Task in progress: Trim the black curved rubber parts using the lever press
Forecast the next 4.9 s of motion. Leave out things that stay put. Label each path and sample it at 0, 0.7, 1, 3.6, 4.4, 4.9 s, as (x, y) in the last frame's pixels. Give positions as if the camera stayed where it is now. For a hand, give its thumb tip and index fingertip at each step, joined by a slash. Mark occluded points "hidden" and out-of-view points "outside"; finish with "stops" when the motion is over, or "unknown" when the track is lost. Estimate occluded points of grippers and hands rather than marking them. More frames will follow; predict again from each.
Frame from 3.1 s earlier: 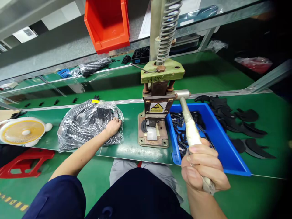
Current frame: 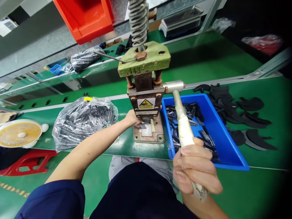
tape-wrapped press lever: (186, 133) (192, 129) (248, 124) hidden (271, 105) (271, 105)
black curved rubber part: hidden (140, 126) (135, 127) (95, 95) stops
small black plastic strip: hidden hidden hidden hidden (156, 141) (146, 146)
right hand: (177, 166)/(185, 177) (184, 170)/(195, 182) unknown

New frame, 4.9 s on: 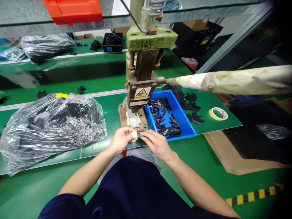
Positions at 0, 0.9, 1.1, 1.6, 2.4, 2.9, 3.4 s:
tape-wrapped press lever: (228, 82) (228, 82) (228, 82) (228, 82) (228, 82) (228, 82) (172, 112)
small black plastic strip: (139, 134) (138, 141) (138, 136) (138, 140) (128, 115) stops
left hand: (139, 134)/(137, 133) (136, 141)/(137, 138) (135, 140)/(136, 140) (133, 140)/(138, 137) (126, 115)/(128, 116) (127, 118)/(132, 117) (126, 120)/(132, 118)
right hand: (142, 138)/(139, 135) (141, 141)/(140, 137) (138, 138)/(137, 135) (139, 139)/(136, 141) (162, 127)/(156, 130) (219, 105)/(213, 89) (177, 140)/(175, 139)

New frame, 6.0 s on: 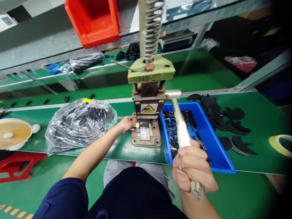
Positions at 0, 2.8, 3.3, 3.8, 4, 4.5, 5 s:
tape-wrapped press lever: (183, 135) (187, 134) (232, 114) stops
black curved rubber part: (137, 129) (138, 130) (123, 133) (113, 146) (112, 149) (110, 149) (117, 150)
left hand: (141, 126)/(138, 123) (139, 126)/(136, 123) (133, 129)/(129, 125) (129, 142)/(131, 136) (130, 145)/(134, 140) (129, 143)/(133, 137) (130, 145)/(132, 146)
right hand: (177, 167)/(182, 176) (177, 169)/(186, 171) (178, 141)/(218, 121) (133, 145)/(131, 148) (132, 150)/(132, 152) (130, 150)/(130, 151) (134, 151)/(132, 152)

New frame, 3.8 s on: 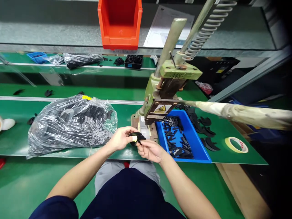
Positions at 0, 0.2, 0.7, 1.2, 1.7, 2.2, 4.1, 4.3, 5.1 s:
black curved rubber part: (138, 137) (138, 140) (138, 139) (144, 139) (147, 138) (143, 135) hidden (99, 92) (104, 94)
left hand: (138, 139)/(138, 134) (139, 141)/(141, 137) (138, 140)/(141, 134) (140, 141)/(140, 142) (143, 141)/(143, 137) (141, 136)/(136, 136) unknown
right hand: (140, 141)/(137, 146) (140, 146)/(137, 149) (139, 146)/(136, 148) (143, 146)/(139, 148) (144, 145)/(141, 148) (144, 141)/(138, 142) (167, 132)/(164, 130) (166, 132)/(164, 132) (167, 139)/(168, 136)

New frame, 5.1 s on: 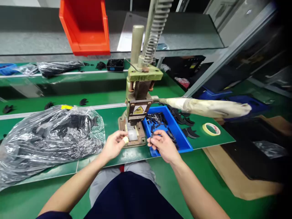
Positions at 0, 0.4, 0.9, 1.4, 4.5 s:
small black plastic strip: (151, 136) (140, 151) (136, 154) (137, 155) hidden
left hand: (127, 138)/(127, 135) (137, 151)/(139, 150) (132, 156)/(133, 154) (130, 158)/(134, 156) (96, 138)/(96, 136)
right hand: (151, 137)/(152, 134) (139, 152)/(140, 147) (137, 156)/(136, 155) (136, 157)/(136, 157) unknown

